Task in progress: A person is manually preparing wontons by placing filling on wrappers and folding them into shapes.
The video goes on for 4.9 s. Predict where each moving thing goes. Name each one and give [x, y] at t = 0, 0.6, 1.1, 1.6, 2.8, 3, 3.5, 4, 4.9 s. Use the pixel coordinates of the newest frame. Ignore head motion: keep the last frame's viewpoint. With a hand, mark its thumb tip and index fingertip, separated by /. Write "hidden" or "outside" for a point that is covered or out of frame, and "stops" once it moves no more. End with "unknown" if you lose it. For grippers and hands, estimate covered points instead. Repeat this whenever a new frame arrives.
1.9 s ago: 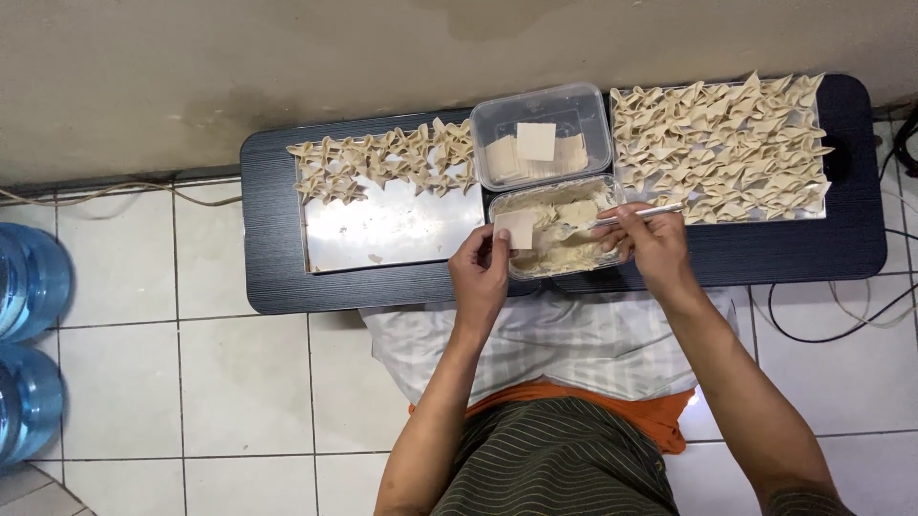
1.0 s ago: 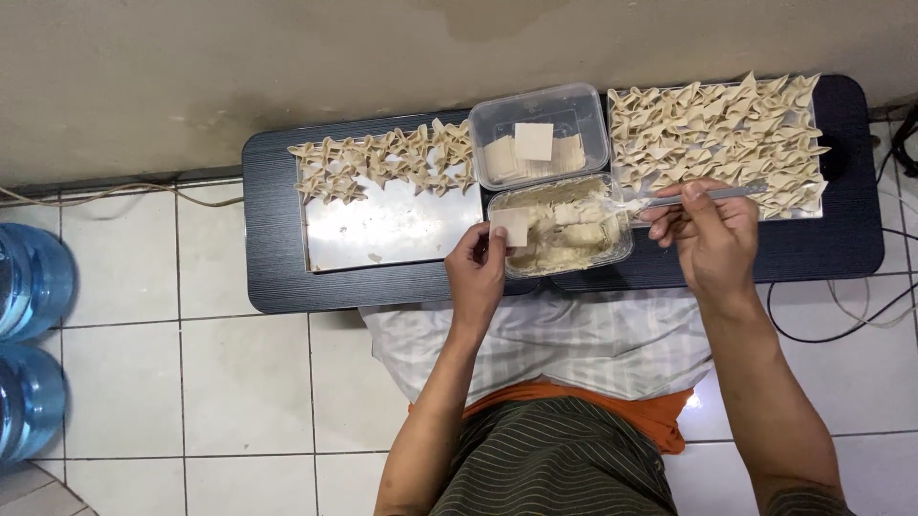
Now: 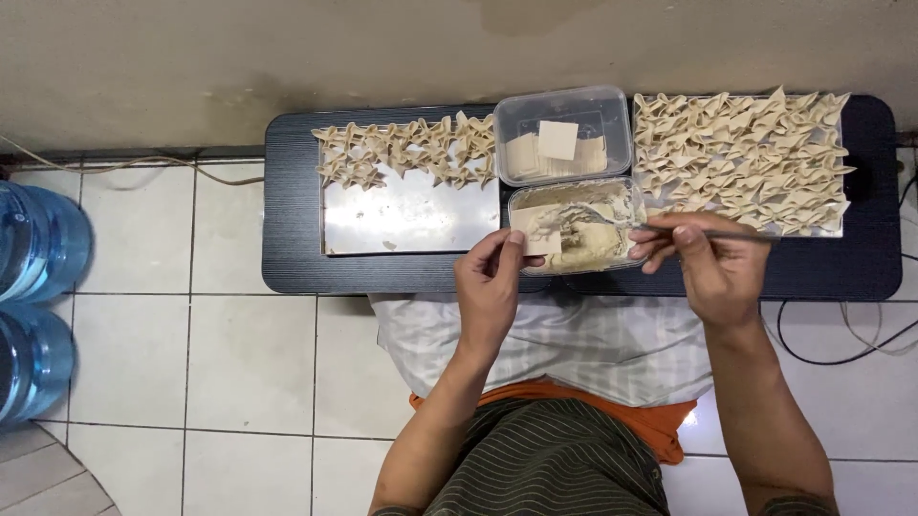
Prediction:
square wonton wrapper: [536, 231] [514, 223] [515, 229] [508, 232] [506, 224] [508, 226] [504, 225] [515, 231] [516, 236]
metal fork: [658, 229] [628, 265] [635, 261] [643, 264] [640, 270] [632, 261] [636, 261] [656, 266] [638, 285]
left hand: [519, 238]/[533, 236] [500, 237]/[516, 234] [502, 243]/[517, 248] [494, 248]/[503, 227] [497, 245]/[511, 258] [499, 244]/[509, 268] [494, 246]/[509, 275] [504, 249]/[524, 238] [503, 244]/[513, 281]
right hand: [679, 231]/[657, 217] [641, 278]/[628, 260] [648, 266]/[635, 256] [652, 276]/[636, 251] [645, 284]/[634, 258] [645, 286]/[629, 254] [654, 273]/[639, 258] [660, 276]/[653, 258] [634, 301]/[625, 282]

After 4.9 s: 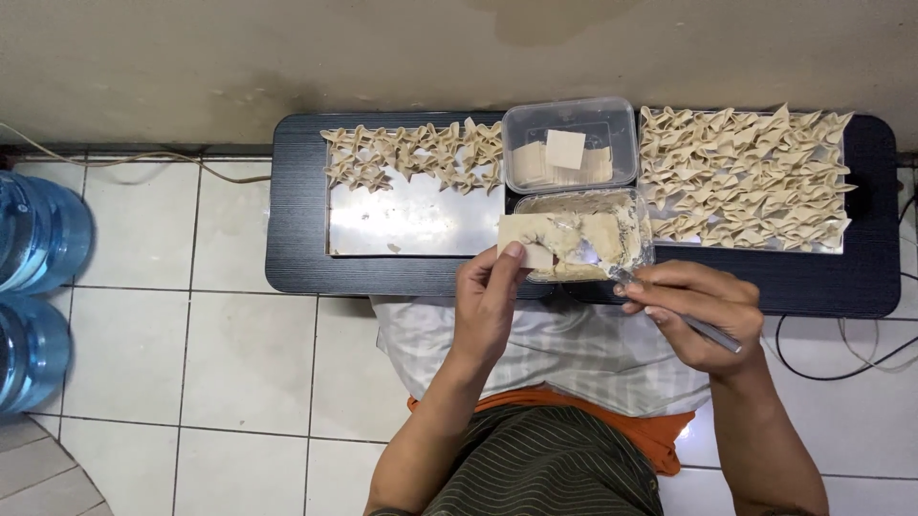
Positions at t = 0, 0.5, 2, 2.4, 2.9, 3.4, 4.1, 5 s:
metal fork: [645, 292] [652, 289] [648, 286] [648, 283] [667, 274] [667, 277] [658, 280] [667, 286]
left hand: [513, 249]/[522, 286] [508, 244]/[535, 262] [515, 245]/[531, 258] [511, 243]/[525, 262] [521, 253]/[542, 269] [522, 253]/[540, 259] [516, 250]/[535, 265] [508, 253]/[533, 252]
right hand: [641, 308]/[633, 290] [655, 300]/[645, 287] [647, 298]/[639, 284] [657, 299]/[643, 271] [684, 281]/[672, 266] [670, 290]/[665, 266] [662, 295]/[651, 271] [667, 301]/[657, 283]

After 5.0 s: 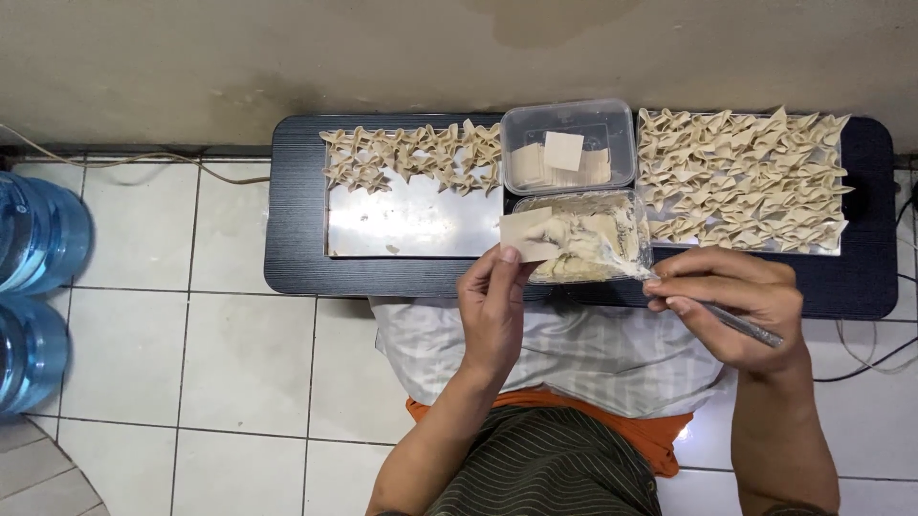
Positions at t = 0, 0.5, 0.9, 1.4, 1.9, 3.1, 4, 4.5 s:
left hand: [509, 254]/[534, 254] [517, 247]/[526, 279] [510, 251]/[525, 277] [505, 249]/[532, 263] [495, 250]/[528, 252] [512, 247]/[539, 255] [516, 256]/[535, 269] [515, 248]/[535, 264]
right hand: [667, 303]/[657, 286] [647, 320]/[641, 294] [646, 317]/[635, 300] [661, 310]/[642, 284] [651, 319]/[639, 302] [650, 312]/[638, 291] [661, 310]/[645, 291] [651, 321]/[646, 297]

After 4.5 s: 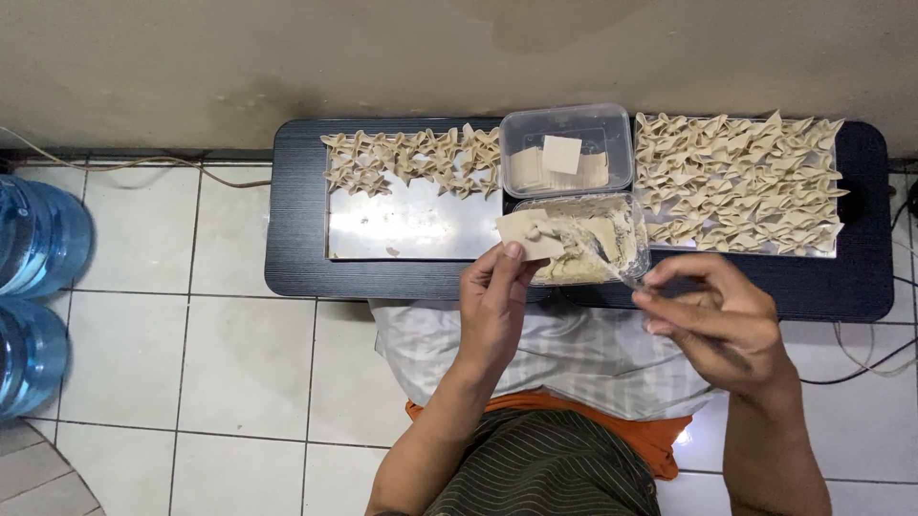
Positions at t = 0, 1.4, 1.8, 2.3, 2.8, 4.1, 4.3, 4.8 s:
left hand: [514, 249]/[533, 265] [517, 256]/[535, 255] [504, 247]/[534, 250] [506, 245]/[520, 275] [521, 266]/[537, 274] [516, 254]/[541, 254] [511, 255]/[524, 278] [521, 261]/[544, 242]
right hand: [648, 321]/[643, 298] [654, 321]/[654, 300] [671, 321]/[648, 303] [667, 329]/[656, 304] [664, 322]/[660, 300] [668, 320]/[668, 298] [670, 321]/[666, 307] [673, 332]/[656, 308]

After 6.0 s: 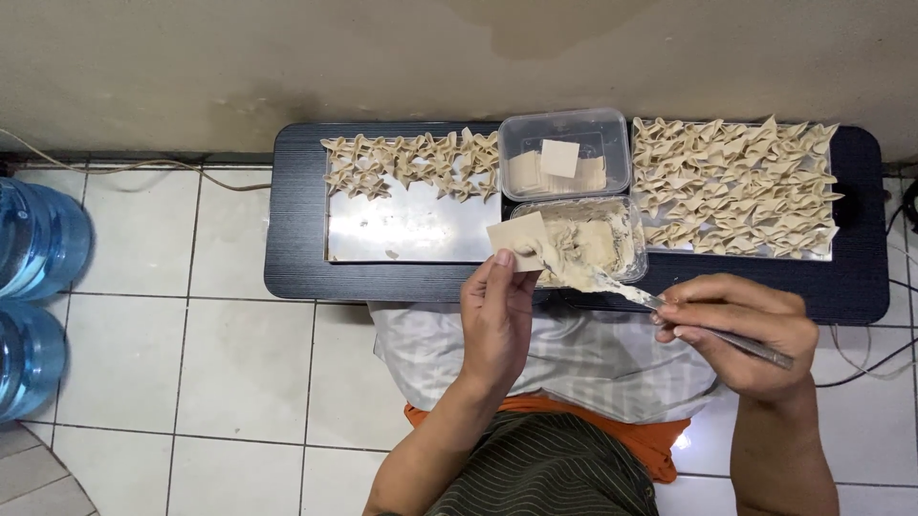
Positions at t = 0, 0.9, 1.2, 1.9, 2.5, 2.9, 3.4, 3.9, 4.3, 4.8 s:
square wonton wrapper: [521, 242] [528, 247] [536, 249] [533, 241] [529, 243] [540, 244] [527, 243] [539, 250] stops
left hand: [505, 258]/[535, 258] [505, 257]/[527, 248] [520, 259]/[541, 256] [525, 263]/[542, 249] [507, 254]/[529, 265] [521, 261]/[544, 271] [507, 257]/[530, 268] [518, 261]/[537, 274] [511, 254]/[527, 267] [512, 257]/[531, 269]
right hand: [674, 333]/[672, 313] [659, 335]/[655, 319] [668, 325]/[658, 306] [665, 340]/[646, 318] [668, 339]/[644, 322] [664, 332]/[656, 301] [682, 332]/[680, 308] [669, 337]/[660, 320] [673, 342]/[655, 326] [689, 333]/[678, 309]

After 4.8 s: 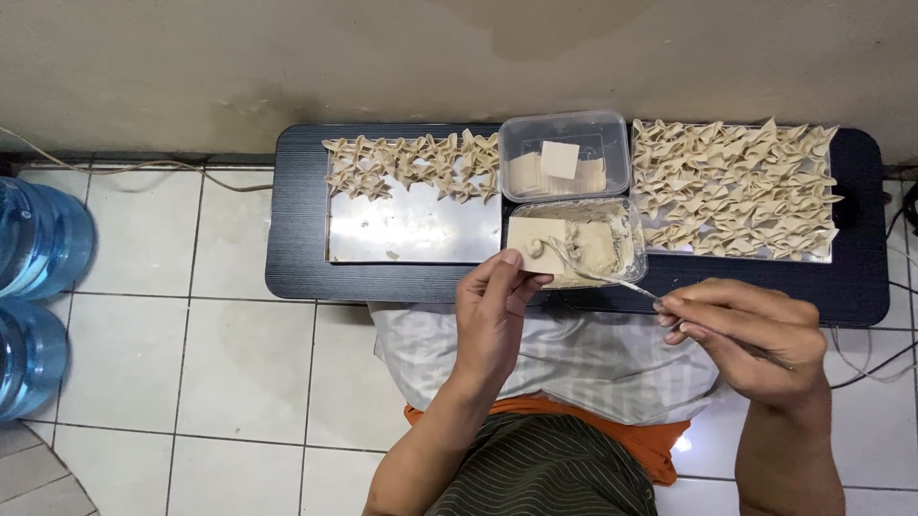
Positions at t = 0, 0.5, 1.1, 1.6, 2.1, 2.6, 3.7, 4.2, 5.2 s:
square wonton wrapper: [536, 245] [536, 249] [536, 247] [529, 246] [518, 233] [529, 235] [536, 236] stops
metal fork: [667, 304] [674, 315] [662, 312] [665, 304] [733, 287] [671, 257] [654, 220] [664, 234] [655, 249]
left hand: [511, 256]/[529, 269] [515, 258]/[529, 259] [510, 254]/[526, 275] [505, 252]/[521, 259] [492, 243]/[507, 261] [508, 236]/[524, 250] [518, 239]/[524, 233] [517, 237]/[523, 232] [522, 236]/[531, 229]
right hand: [687, 333]/[676, 309] [688, 341]/[676, 314] [687, 337]/[660, 324] [685, 333]/[672, 309] [759, 307]/[748, 281] [675, 252]/[670, 247] [668, 204]/[649, 214] [677, 218]/[661, 228] [657, 239]/[653, 238]

